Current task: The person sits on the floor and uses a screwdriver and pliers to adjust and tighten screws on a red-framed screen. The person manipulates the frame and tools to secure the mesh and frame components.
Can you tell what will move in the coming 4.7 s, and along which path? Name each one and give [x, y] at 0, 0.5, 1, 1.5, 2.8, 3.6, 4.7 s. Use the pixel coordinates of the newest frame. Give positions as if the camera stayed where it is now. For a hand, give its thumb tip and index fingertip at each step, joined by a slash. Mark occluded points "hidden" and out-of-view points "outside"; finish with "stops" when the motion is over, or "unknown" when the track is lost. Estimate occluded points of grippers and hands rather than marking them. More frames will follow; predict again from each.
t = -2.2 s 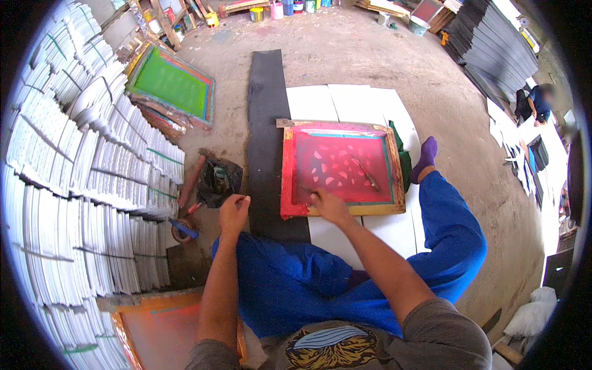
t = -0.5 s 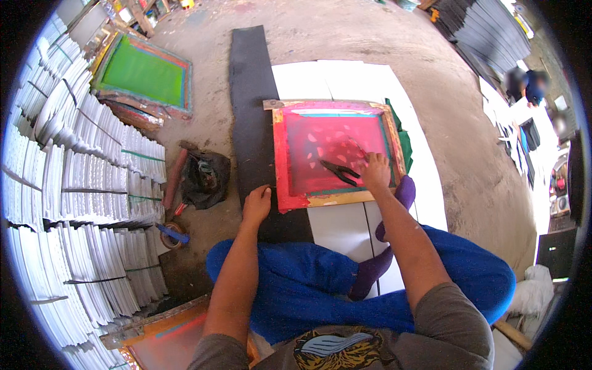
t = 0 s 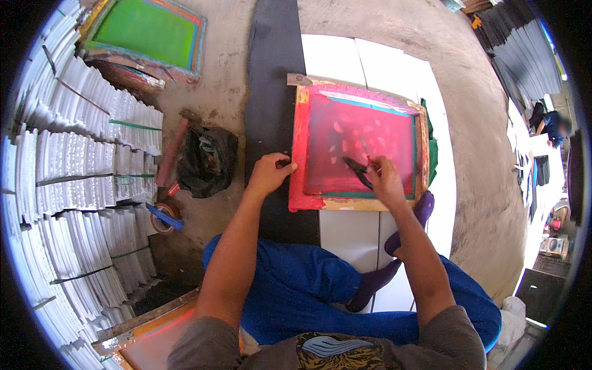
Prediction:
screwdriver: [374, 166] [319, 210] [310, 205] stops
right hand: [370, 171]/[374, 164] [326, 219]/[325, 211] [318, 221]/[317, 207] stops

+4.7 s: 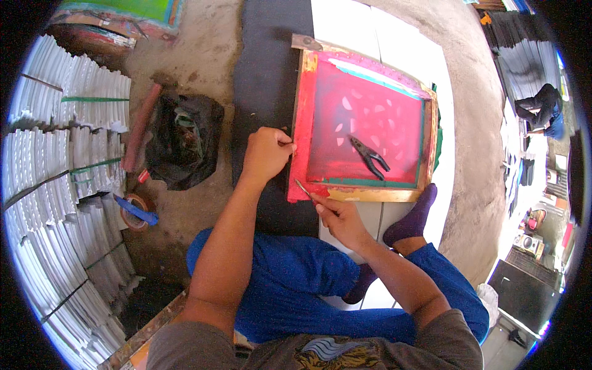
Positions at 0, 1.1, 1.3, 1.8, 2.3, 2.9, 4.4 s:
screwdriver: [314, 198] [314, 186] [314, 186] [313, 185] [314, 184] [315, 177] [316, 170]
left hand: [293, 147]/[289, 146] [291, 146]/[287, 145] [292, 145]/[287, 145] [289, 134]/[286, 149] [287, 133]/[286, 147] [288, 136]/[285, 149] [289, 139]/[286, 145]
right hand: [317, 208]/[313, 192] [322, 199]/[318, 185] [321, 200]/[318, 186] [320, 193]/[313, 181] [323, 195]/[316, 181] [326, 188]/[316, 175] [323, 183]/[319, 167]

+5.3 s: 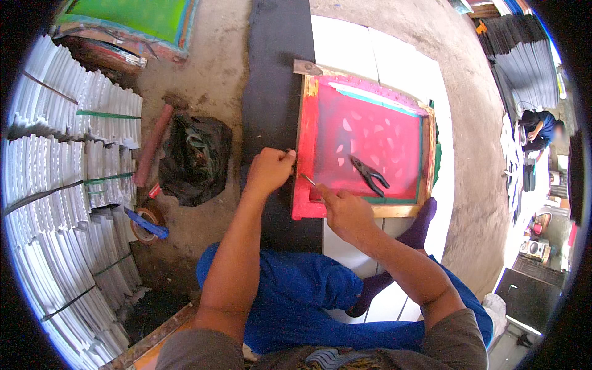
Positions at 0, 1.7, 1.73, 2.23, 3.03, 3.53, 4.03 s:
screwdriver: [321, 188] [321, 179] [321, 179] [326, 188] [325, 173] stops
left hand: [294, 154]/[288, 165] [294, 187]/[289, 189] [295, 187]/[289, 189] [296, 188]/[287, 188] [298, 180]/[291, 176] stops
right hand: [326, 200]/[321, 189] [330, 188]/[320, 173] [329, 189]/[320, 173] [330, 183]/[319, 185] [332, 186]/[327, 171] [331, 185]/[324, 169] [328, 180]/[321, 169]

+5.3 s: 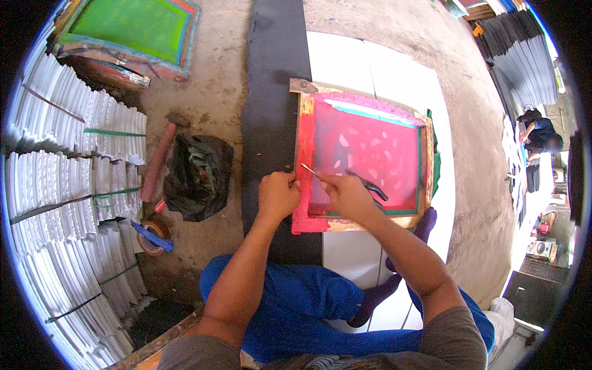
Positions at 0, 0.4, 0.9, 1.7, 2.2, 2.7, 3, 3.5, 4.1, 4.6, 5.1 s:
screwdriver: [320, 177] [321, 174] [328, 166] [324, 166] [307, 164] [321, 166] [323, 153] [322, 152] [321, 151] [330, 156] [327, 158]
left hand: [298, 183]/[296, 178] [296, 181]/[296, 174] [297, 172]/[294, 165] [297, 175]/[296, 168] [295, 175]/[292, 170] [296, 171]/[290, 164] [299, 170]/[293, 160] [297, 173]/[295, 166] stops
right hand: [326, 189]/[321, 173] [326, 182]/[321, 170] [331, 177]/[327, 164] [329, 172]/[321, 163] [314, 172]/[306, 161] [328, 176]/[324, 162] [329, 166]/[326, 154] [326, 162]/[319, 149] [325, 161]/[320, 149] [329, 151]/[321, 148] [327, 151]/[317, 150]

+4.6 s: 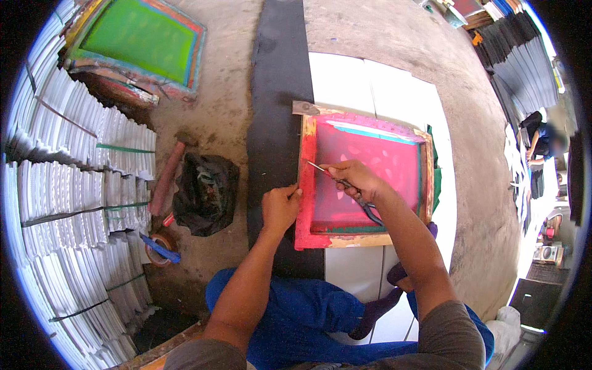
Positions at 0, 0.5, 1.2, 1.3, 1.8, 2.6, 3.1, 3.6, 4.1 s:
screwdriver: [332, 175] [330, 177] [325, 160] [325, 161] [323, 160] [321, 162] [324, 167] [325, 160] [323, 149]
right hand: [331, 170]/[324, 167] [329, 170]/[319, 169] [329, 170]/[327, 161] [329, 171]/[326, 162] [328, 169]/[322, 159] [326, 173]/[321, 163] [330, 175]/[324, 163] [332, 165]/[326, 159] [331, 159]/[324, 147]

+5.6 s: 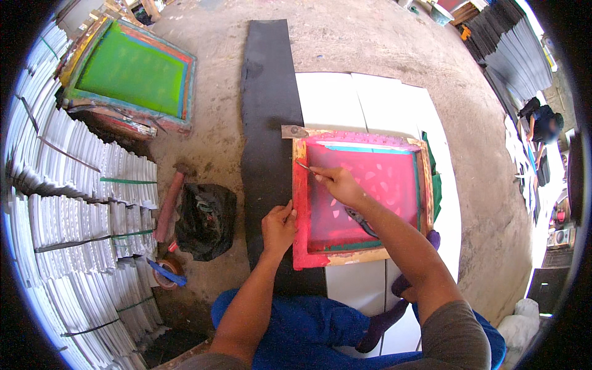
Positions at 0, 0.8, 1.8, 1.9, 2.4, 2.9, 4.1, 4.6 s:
screwdriver: [315, 172] [316, 161] [317, 163] [316, 163] [315, 159] [314, 153] [317, 157] [321, 151]
right hand: [317, 178]/[313, 168] [321, 169]/[316, 161] [317, 169]/[311, 159] [317, 170]/[311, 159] [317, 165]/[313, 154] [320, 161]/[318, 152] [315, 159]/[312, 154] [325, 162]/[322, 152]

